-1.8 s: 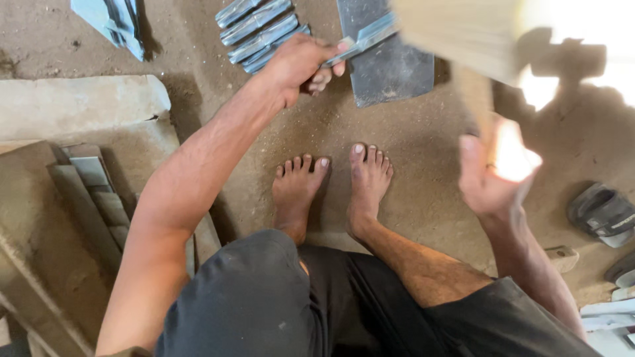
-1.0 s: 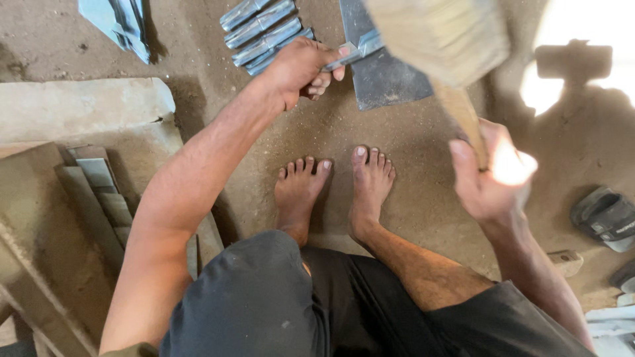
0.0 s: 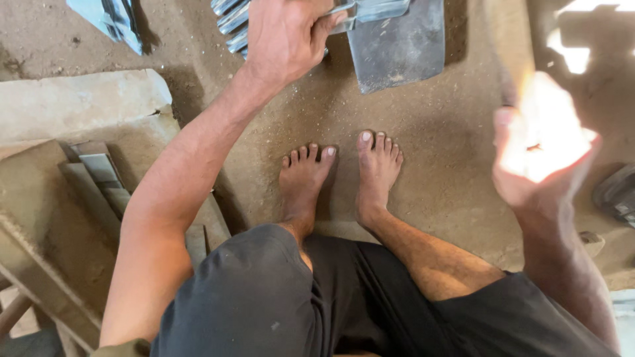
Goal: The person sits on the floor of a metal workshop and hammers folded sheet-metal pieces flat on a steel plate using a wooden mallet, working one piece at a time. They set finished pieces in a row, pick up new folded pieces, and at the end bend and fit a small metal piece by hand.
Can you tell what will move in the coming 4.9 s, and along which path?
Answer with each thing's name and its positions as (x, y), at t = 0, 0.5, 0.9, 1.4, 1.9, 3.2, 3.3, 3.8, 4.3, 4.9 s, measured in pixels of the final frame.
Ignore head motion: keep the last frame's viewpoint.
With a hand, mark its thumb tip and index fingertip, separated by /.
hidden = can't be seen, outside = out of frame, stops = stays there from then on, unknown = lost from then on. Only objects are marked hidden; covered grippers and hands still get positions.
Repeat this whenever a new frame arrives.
wooden mallet: (508, 35) (488, 27) (536, 29) (565, 35) (443, 31) (523, 21) (515, 41) (536, 43) (470, 40) (485, 41)
folded sheet-metal piece: (355, 14) (353, 10) (369, 35) (324, 29) (306, 23) (315, 20) (315, 27) (330, 19) (327, 26) (339, 22)
left hand: (339, 18)/(324, 21) (336, 20)/(327, 13) (348, 47)/(335, 54) (338, 41)/(336, 21) (324, 32)/(335, 14) (345, 19)/(330, 24) (339, 31)/(331, 30) (352, 22)/(335, 21) (337, 31)/(337, 17) (327, 32)/(333, 15)
right hand: (495, 105)/(503, 96) (490, 111)/(504, 92) (524, 131)/(526, 116) (543, 129)/(532, 134) (481, 111)/(496, 89) (492, 106)/(517, 82) (492, 112)/(519, 89) (483, 119)/(502, 90) (489, 127)/(504, 108) (494, 104)/(498, 90)

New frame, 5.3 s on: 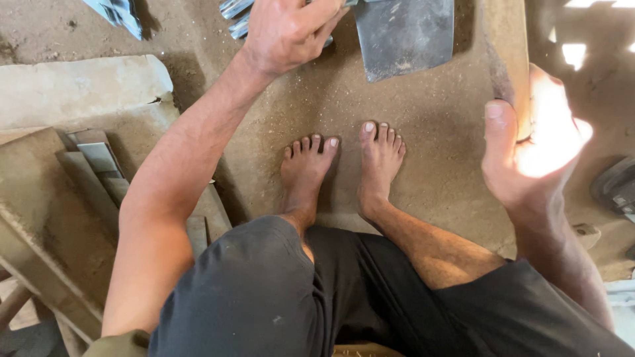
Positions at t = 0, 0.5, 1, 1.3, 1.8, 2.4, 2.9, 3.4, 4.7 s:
wooden mallet: (504, 40) (499, 7) outside outside outside (547, 6) (504, 6) (519, 22) (508, 33)
folded sheet-metal piece: (352, 2) (310, 82) stops
nested folded sheet-metal pieces: hidden hidden hidden hidden outside outside outside outside (367, 6)
left hand: (337, 17)/(338, 6) (303, 102)/(294, 92) (330, 148)/(327, 138) (329, 134)/(325, 121) (401, 3)/outside (354, 16)/(337, 14) (345, 6)/(337, 2) (332, 5)/(324, 3) (342, 21)/(346, 26)
right hand: (490, 91)/(502, 64) (494, 118)/(482, 109) (497, 109)/(484, 100) (495, 112)/(484, 101) (555, 115)/(555, 94) (516, 117)/(514, 104) (491, 109)/(508, 86) (490, 103)/(507, 79) (482, 117)/(507, 94)

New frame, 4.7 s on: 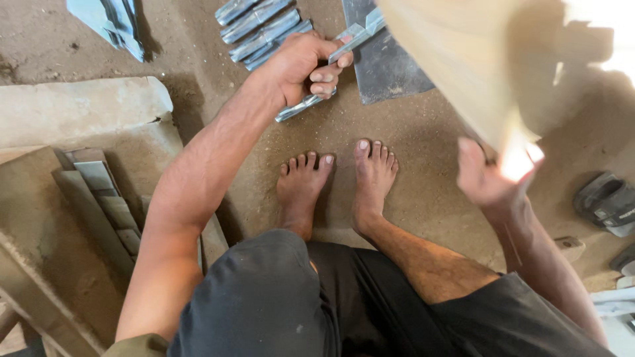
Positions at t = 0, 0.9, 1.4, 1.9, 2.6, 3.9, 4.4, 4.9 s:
wooden mallet: (491, 64) (453, 57) (442, 50) (529, 73) (480, 70) (498, 48) (466, 52) (478, 47)
left hand: (338, 48)/(341, 53) (331, 52)/(344, 53) (337, 53)/(341, 59) (338, 47)/(322, 49) (328, 39)/(321, 30) (342, 38)/(346, 17) (329, 54)/(340, 36) (322, 46)/(334, 29)
right hand: (470, 140)/(492, 119) (465, 128)/(474, 107) (467, 132)/(480, 117) (499, 138)/(511, 133) (485, 132)/(493, 114) (506, 141)/(495, 155) (484, 132)/(497, 109) (473, 129)/(489, 123)

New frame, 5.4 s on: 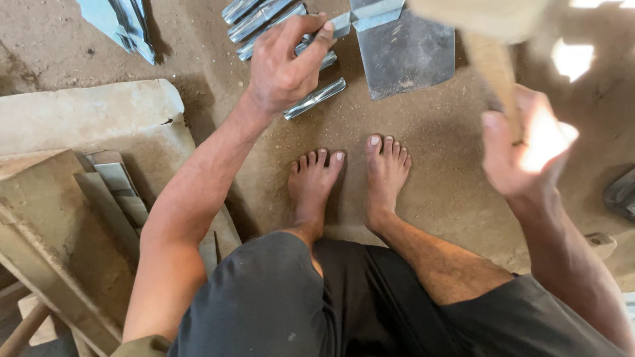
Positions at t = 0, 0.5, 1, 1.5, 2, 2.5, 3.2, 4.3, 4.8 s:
wooden mallet: (483, 30) (536, 63) (532, 48) (504, 30) (525, 57) (557, 46) (515, 42) stops
nested folded sheet-metal pieces: (352, 21) (367, 31) (371, 28) (361, 36) (368, 36) (362, 26) (357, 35) (385, 127) (535, 185)
left hand: (323, 42)/(328, 26) (352, 44)/(340, 45) (354, 38)/(345, 38) (343, 48)/(333, 49) (347, 53)/(345, 42) (341, 45)/(335, 31) (336, 55)/(329, 36) (368, 124)/(381, 106) (385, 151)/(393, 132)
right hand: (492, 116)/(507, 100) (489, 125)/(501, 103) (502, 133)/(530, 114) (497, 127)/(509, 104) (505, 140)/(529, 114) (528, 117)/(544, 101) (379, 151)/(387, 154) (409, 156)/(404, 148) (481, 155)/(466, 155)

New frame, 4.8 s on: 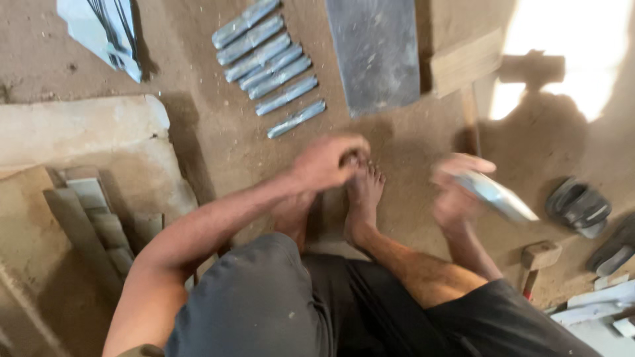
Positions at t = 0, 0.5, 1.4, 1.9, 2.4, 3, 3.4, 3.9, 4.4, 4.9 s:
wooden mallet: (467, 75) (467, 75) (441, 168) (449, 172) stops
nested folded sheet-metal pieces: (493, 194) (519, 248) (367, 159) (371, 190) (424, 139) (406, 136) (544, 278) (378, 156) (376, 165) (400, 174)
left hand: (363, 167)/(370, 150) (389, 181)/(393, 141) (373, 173)/(363, 164) (365, 200)/(361, 188) (363, 88)/(342, 83) (360, 221)/(365, 208) (372, 200)/(378, 185) (379, 172)/(386, 151) (387, 178)/(391, 154) (395, 187)/(406, 162)
right hand: (447, 170)/(434, 170) (410, 165)/(401, 171) (425, 136)/(424, 131) (383, 199)/(378, 182) (428, 170)/(419, 174) (409, 159)/(400, 164) (419, 166)/(409, 171) (390, 187)/(391, 177) (386, 179)/(395, 166) (400, 185)/(409, 186)

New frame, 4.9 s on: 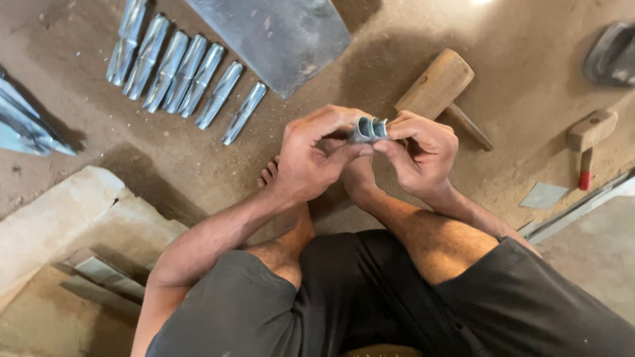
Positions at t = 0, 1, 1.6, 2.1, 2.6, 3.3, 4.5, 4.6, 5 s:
nested folded sheet-metal pieces: (369, 130) (396, 114) (407, 133) (423, 102) (415, 91) (392, 118) (382, 124) (418, 109) (431, 103)
thin folded sheet-metal piece: hidden hidden (394, 103) outside outside outside hidden hidden hidden
thin folded sheet-metal piece: hidden hidden hidden hidden hidden hidden (360, 116) (358, 95) outside
left hand: (368, 148)/(367, 116) (395, 115)/(397, 79) (403, 127)/(409, 91) (439, 101)/outside (401, 66)/outside (386, 148)/(403, 93) (367, 130)/(368, 102) (361, 98)/(359, 77) (428, 144)/(417, 30)
right hand: (376, 140)/(387, 138) (407, 110)/(415, 107) (411, 122)/(416, 117) (441, 98)/(441, 89) (450, 89)/(479, 61) (402, 122)/(414, 115) (400, 125)/(404, 120) (440, 110)/(442, 115) (457, 111)/(455, 115)

